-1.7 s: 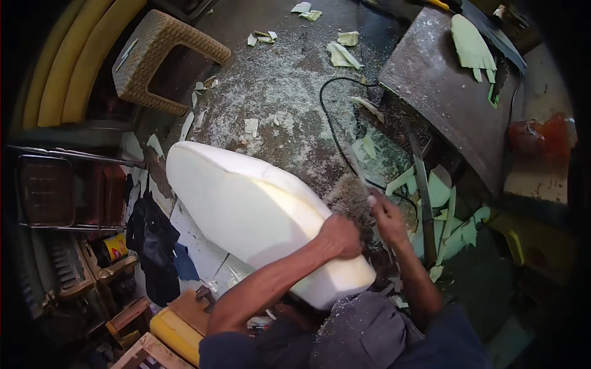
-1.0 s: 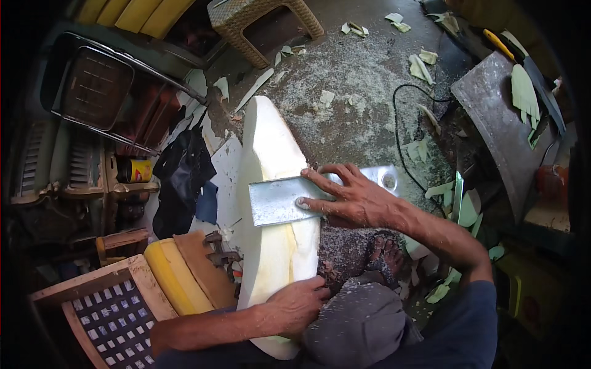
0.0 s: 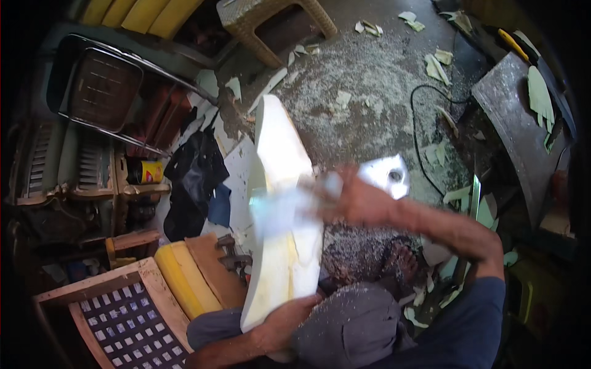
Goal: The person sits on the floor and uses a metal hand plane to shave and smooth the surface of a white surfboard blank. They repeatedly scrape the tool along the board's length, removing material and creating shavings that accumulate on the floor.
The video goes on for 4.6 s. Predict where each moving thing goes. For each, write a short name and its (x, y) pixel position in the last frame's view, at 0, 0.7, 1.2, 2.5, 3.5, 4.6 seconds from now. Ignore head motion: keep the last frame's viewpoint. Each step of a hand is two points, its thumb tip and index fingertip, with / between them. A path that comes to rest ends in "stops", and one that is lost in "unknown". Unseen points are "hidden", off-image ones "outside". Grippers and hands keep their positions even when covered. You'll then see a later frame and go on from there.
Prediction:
flat metal rasp: (328, 196) (341, 167) (336, 194) (333, 215) (321, 251) (319, 255)
left hand: (317, 320)/(323, 308) (313, 314)/(321, 305) (313, 317)/(320, 303) (304, 319)/(308, 309) (314, 330)/(320, 323) (314, 322)/(322, 308)
right hand: (331, 219)/(296, 228) (340, 193)/(308, 190) (338, 217)/(305, 222) (340, 217)/(313, 216) (335, 230)/(305, 232) (328, 239)/(305, 224)

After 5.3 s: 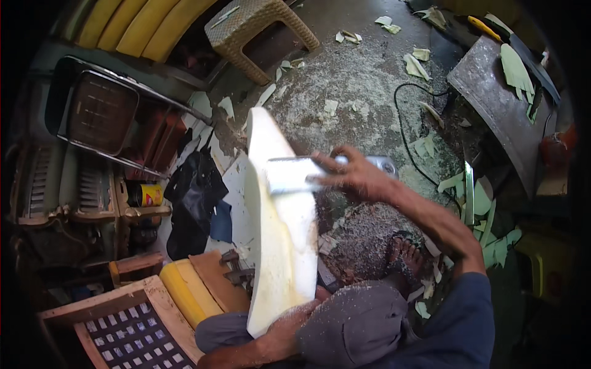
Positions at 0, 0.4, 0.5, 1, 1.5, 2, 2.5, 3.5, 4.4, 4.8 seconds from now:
white shaped foam block: hidden hidden hidden hidden hidden hidden hidden hidden (256, 195) (278, 190)
flat metal rasp: (328, 173) (294, 211) (308, 159) (291, 159) (281, 177) (277, 182) (281, 161) (329, 124) (294, 128) (359, 130)
right hand: (329, 195)/(301, 195) (310, 193)/(283, 190) (315, 178)/(288, 173) (304, 159)/(275, 158) (298, 170)/(271, 170) (296, 158)/(268, 160) (302, 157)/(274, 160) (326, 138)/(306, 130) (293, 148)/(283, 136) (356, 125)/(354, 130)

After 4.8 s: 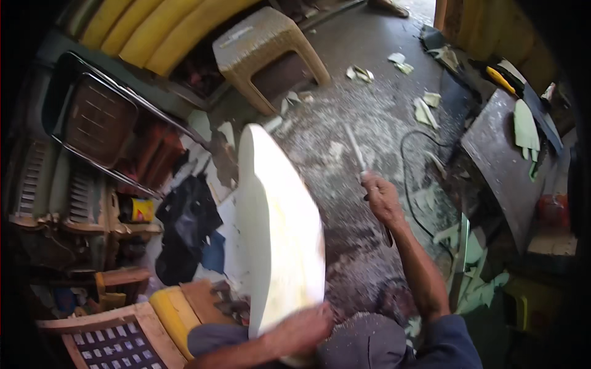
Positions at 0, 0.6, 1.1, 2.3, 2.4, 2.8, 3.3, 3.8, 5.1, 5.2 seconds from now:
white shaped foam block: (280, 235) (323, 196) (320, 201) (316, 196) (316, 198) (322, 199) (324, 201) (324, 202) (317, 190) (314, 190)
flat metal rasp: (367, 180) (434, 234) (409, 244) (349, 164) (367, 185) (374, 185) (436, 279) (405, 245) (414, 219) (409, 225)
left hand: (323, 331)/(322, 326) (328, 222)/(324, 200) (315, 185)/(304, 163) (324, 178)/(310, 157) (325, 179)/(310, 157) (324, 176)/(311, 155) (335, 192)/(322, 170) (338, 196)/(333, 172) (329, 181)/(322, 158) (326, 181)/(319, 157)
right hand: (364, 176)/(360, 178) (436, 240)/(429, 241) (407, 246)/(405, 240) (353, 172)/(354, 164) (370, 202)/(371, 193) (376, 199)/(373, 190) (430, 291)/(429, 280) (404, 262)/(402, 246) (413, 212)/(414, 208) (413, 200)/(412, 197)

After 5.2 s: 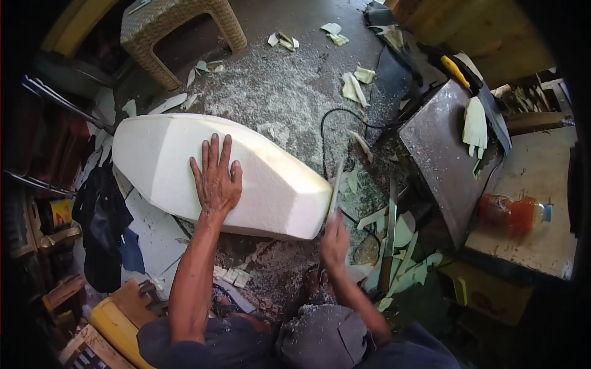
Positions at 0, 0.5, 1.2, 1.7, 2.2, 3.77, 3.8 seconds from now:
white shaped foam block: (222, 175) (222, 166) (221, 164) (222, 162) (223, 160) (220, 162) (219, 156)
flat metal rasp: (331, 210) (337, 202) (323, 228) (334, 174) (319, 213) (311, 223) (320, 194)
left hand: (235, 164)/(226, 137) (238, 155)/(230, 129) (235, 149)/(226, 125) unknown
right hand: (335, 185)/(335, 180) (334, 203)/(334, 194) (327, 191)/(328, 182) (325, 195)/(322, 189) (317, 213)/(318, 199) (312, 215)/(319, 195) (315, 207)/(320, 189)

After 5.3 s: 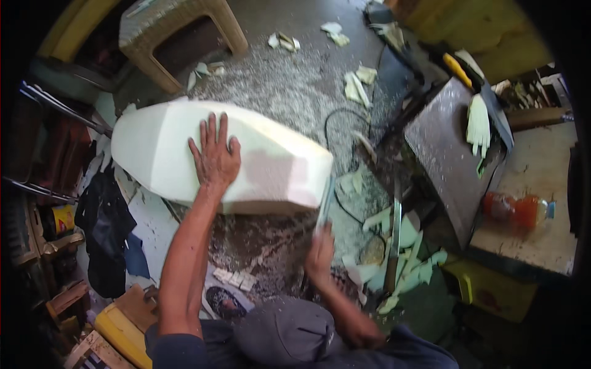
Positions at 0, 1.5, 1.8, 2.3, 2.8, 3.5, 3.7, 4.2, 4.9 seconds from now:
white shaped foam block: (222, 157) (218, 153) (218, 153) (220, 152) (221, 151) (214, 171) (208, 174) stops
flat metal rasp: (322, 221) (297, 168) (302, 177) (320, 201) (321, 151) (302, 189) (333, 230) (298, 196) (300, 208)
left hand: (233, 139)/(222, 114) (232, 133)/(222, 109) (233, 135)/(222, 111) (229, 132)/(220, 108) (231, 133)/(222, 108) (219, 165)/(215, 136) (215, 166)/(209, 137) unknown
right hand: (322, 215)/(327, 197) (312, 215)/(307, 186) (316, 229)/(308, 206) (328, 232)/(318, 210) (341, 198)/(328, 172) (334, 228)/(307, 203) (353, 260)/(330, 235) (332, 237)/(308, 216) (325, 234)/(304, 214)

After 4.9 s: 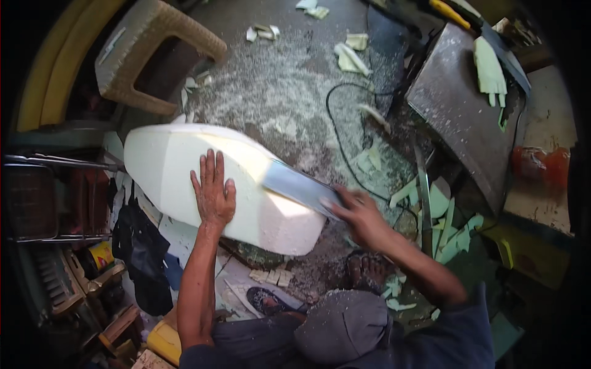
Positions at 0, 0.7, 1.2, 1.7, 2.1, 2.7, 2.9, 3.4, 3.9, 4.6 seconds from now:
flat metal rasp: (319, 196) (335, 236) (316, 215) (301, 188) (247, 148) (257, 157) (305, 229) (285, 204) (269, 180) (285, 215)
left hand: (228, 179)/(217, 151) (230, 190)/(219, 161) (229, 184)/(219, 155) (231, 188)/(219, 159) (231, 180)/(208, 155) (233, 183)/(212, 156) (229, 191)/(209, 166) (230, 188)/(209, 162) (232, 185)/(211, 159) (227, 187)/(204, 163)
right hand: (349, 218)/(324, 203) (361, 252)/(336, 238) (346, 228)/(319, 216) (329, 212)/(305, 194) (246, 170)/(252, 153) (269, 183)/(271, 174) (315, 245)/(307, 229) (294, 219)/(291, 205) (280, 199)/(281, 192) (302, 233)/(299, 219)

